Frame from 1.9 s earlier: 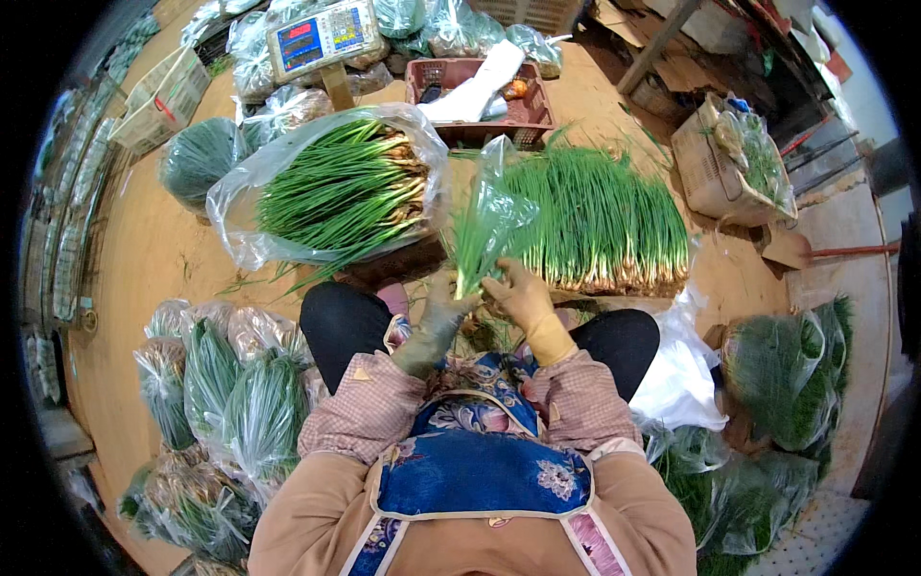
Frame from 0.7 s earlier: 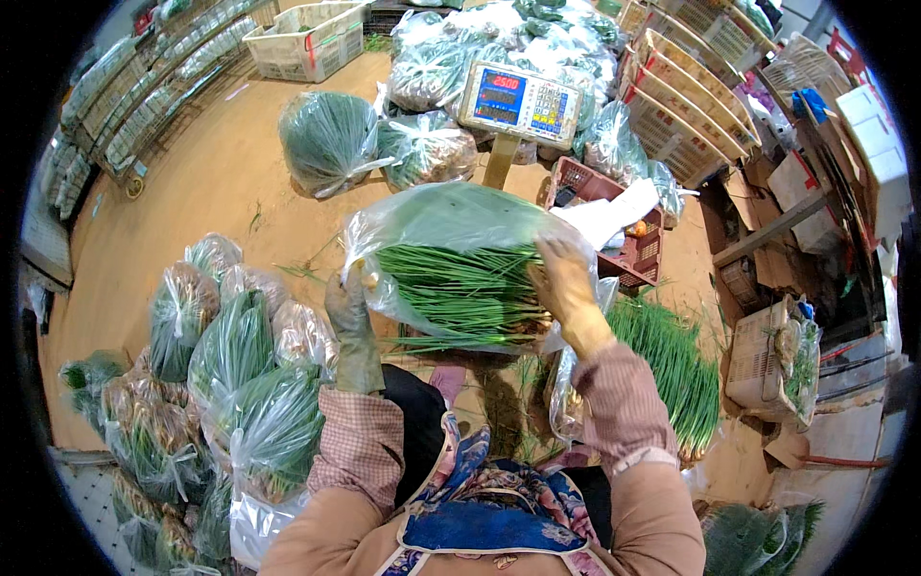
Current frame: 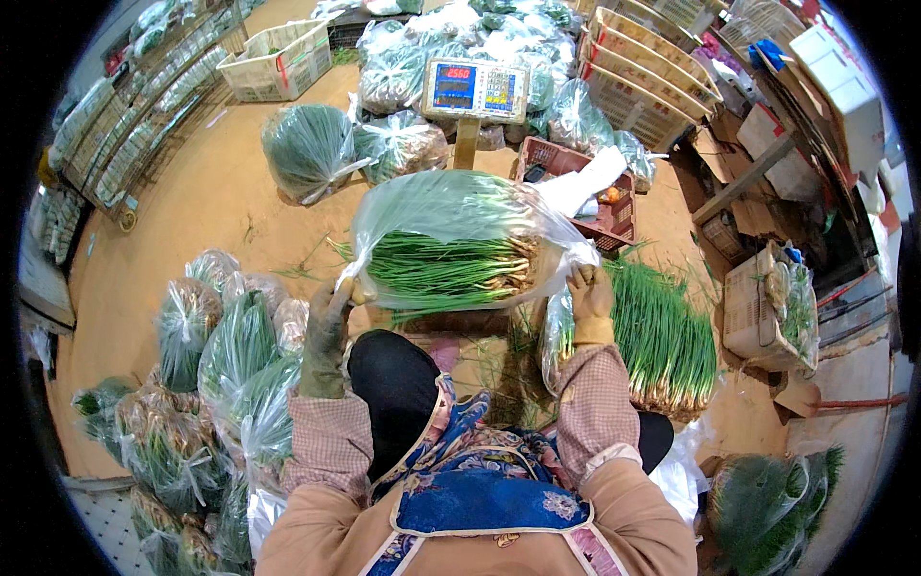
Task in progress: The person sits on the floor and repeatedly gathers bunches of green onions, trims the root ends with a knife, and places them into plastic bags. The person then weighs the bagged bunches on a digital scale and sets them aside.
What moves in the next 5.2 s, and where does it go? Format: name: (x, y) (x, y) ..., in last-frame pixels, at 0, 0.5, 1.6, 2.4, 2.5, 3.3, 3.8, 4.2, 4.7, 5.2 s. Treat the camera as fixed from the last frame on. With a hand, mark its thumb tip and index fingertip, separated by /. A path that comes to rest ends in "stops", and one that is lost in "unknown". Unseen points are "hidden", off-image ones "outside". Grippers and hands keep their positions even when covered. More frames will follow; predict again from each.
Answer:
clear plastic bag of green onions: (455, 248) (458, 250) (429, 223) (468, 269) (459, 265) (460, 260) (437, 252) (419, 259) (419, 257) (432, 263)
left hand: (345, 279)/(357, 285) (293, 185)/(309, 203) (298, 153)/(296, 164) (464, 208)/(472, 218) (431, 217)/(429, 230) (421, 225)/(421, 226) (482, 233)/(490, 224) (482, 253)/(474, 237) (493, 236)/(487, 232) (485, 257)/(483, 247)
right hand: (594, 267)/(589, 259) (623, 226)/(611, 226) (567, 133)/(561, 133) (478, 197)/(479, 205) (507, 229)/(517, 233) (561, 223)/(553, 235) (479, 224)/(477, 226) (490, 240)/(492, 234) (505, 222)/(502, 223) (545, 204)/(538, 214)

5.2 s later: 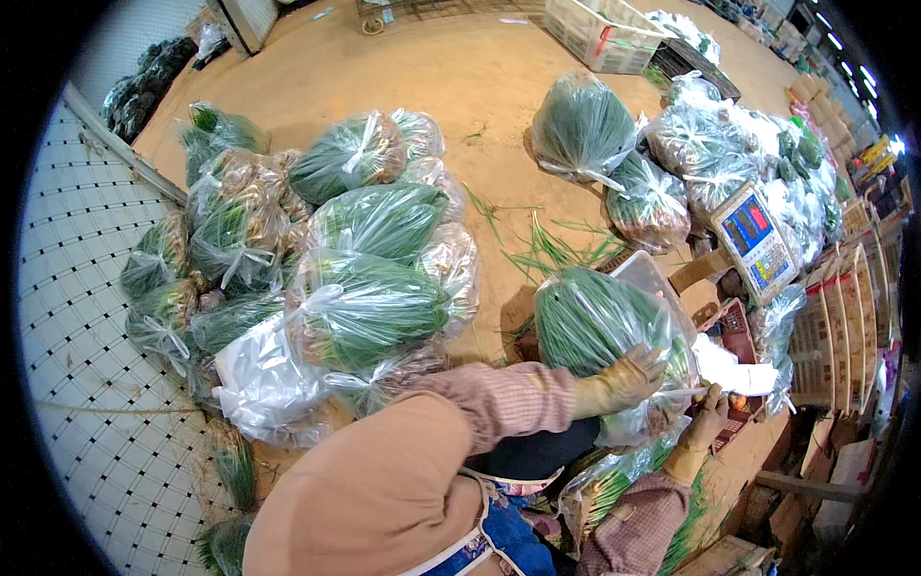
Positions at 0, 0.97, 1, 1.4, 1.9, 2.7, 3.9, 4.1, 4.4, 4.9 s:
clear plastic bag of green onions: (612, 343) (487, 209) (450, 198) (349, 223) (345, 222) (341, 219) (353, 212) stops
left hand: (650, 387)/(655, 377) (499, 157)/(504, 139) (468, 153)/(472, 135) (355, 222)/(360, 218) (368, 222)/(368, 204) (384, 264)/(384, 231) (431, 311)/(440, 272) (426, 307)/(435, 271) (425, 254)/(424, 212) (577, 268)/(589, 269)
right hand: (716, 392)/(704, 391) (615, 317)/(609, 299) (619, 324)/(614, 306) (656, 462)/(651, 458) (591, 492)/(577, 492) (554, 496)/(551, 495) (549, 507)/(548, 505) (550, 507)/(549, 504) (549, 506)/(548, 503) (549, 494)/(548, 494)

